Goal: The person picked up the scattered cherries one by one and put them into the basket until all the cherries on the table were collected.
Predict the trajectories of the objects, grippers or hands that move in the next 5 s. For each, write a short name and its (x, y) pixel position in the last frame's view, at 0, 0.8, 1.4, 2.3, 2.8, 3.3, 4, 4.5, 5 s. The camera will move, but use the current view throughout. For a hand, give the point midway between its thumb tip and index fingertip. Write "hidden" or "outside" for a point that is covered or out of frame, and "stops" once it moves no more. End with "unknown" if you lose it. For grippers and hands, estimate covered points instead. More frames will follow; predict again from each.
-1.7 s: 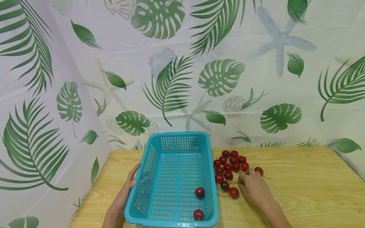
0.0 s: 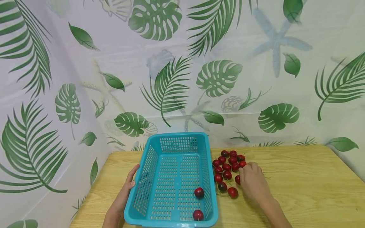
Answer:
dark red cherry: (238, 180) (230, 174) (219, 174) (190, 202) (186, 208) (184, 216) (185, 216) (183, 217) (179, 216)
right hand: (243, 169) (241, 161) (231, 163) (201, 186) (196, 191) (194, 198) (194, 203) (194, 203) (192, 201)

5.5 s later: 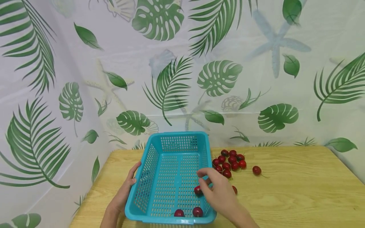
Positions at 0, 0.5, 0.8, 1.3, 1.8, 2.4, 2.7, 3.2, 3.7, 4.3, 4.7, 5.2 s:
bright red cherry: (234, 190) (234, 190) (234, 190) (234, 190) (234, 190) hidden hidden hidden hidden (240, 179) (233, 166) (222, 159)
right hand: (202, 173) (233, 164) (245, 165) (252, 166) (245, 168) (216, 184) (217, 184) (219, 185) (229, 178) (242, 170) (240, 166) (232, 163)

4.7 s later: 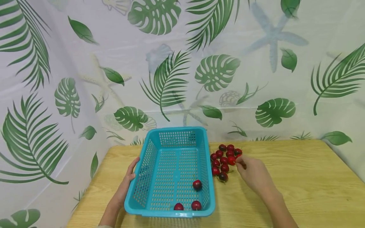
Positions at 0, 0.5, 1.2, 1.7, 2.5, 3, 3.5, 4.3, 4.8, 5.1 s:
bright red cherry: (231, 160) (220, 154) (205, 161) (202, 167) (200, 165) (191, 164) (190, 166) (188, 170) stops
right hand: (238, 160) (230, 158) (218, 164) (215, 168) (211, 163) (199, 161) (197, 164) (195, 162) (202, 150) (214, 148)

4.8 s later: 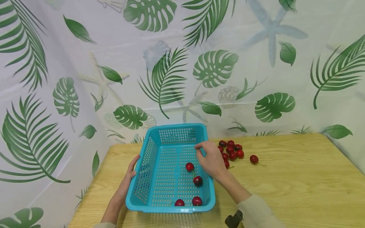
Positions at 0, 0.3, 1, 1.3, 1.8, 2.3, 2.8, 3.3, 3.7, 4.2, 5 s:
right hand: (201, 147) (214, 144) (241, 142) (249, 142) (248, 146) (246, 148) (244, 152) (241, 150) (247, 152) (243, 151) (241, 147)

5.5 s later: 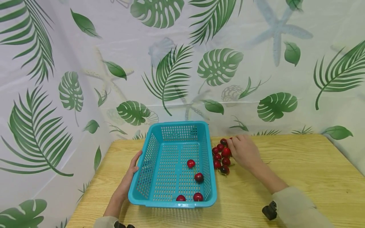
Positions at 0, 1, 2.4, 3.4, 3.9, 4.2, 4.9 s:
red cherry: (226, 153) (183, 169) (177, 182) stops
right hand: (232, 143) (189, 160) (191, 180) (195, 182) (195, 173) (202, 160) (236, 147)

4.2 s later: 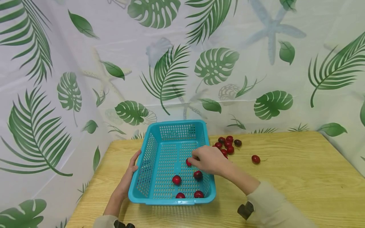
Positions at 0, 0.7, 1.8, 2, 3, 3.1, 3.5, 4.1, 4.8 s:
red cherry with long stem: (255, 159) (255, 159) (255, 159) (256, 159) (257, 155) (257, 154) (256, 147) (240, 136) (203, 136)
right hand: (200, 158) (234, 145) (263, 156) (260, 157) (262, 155) (263, 154) (260, 149) (245, 140) (212, 142)

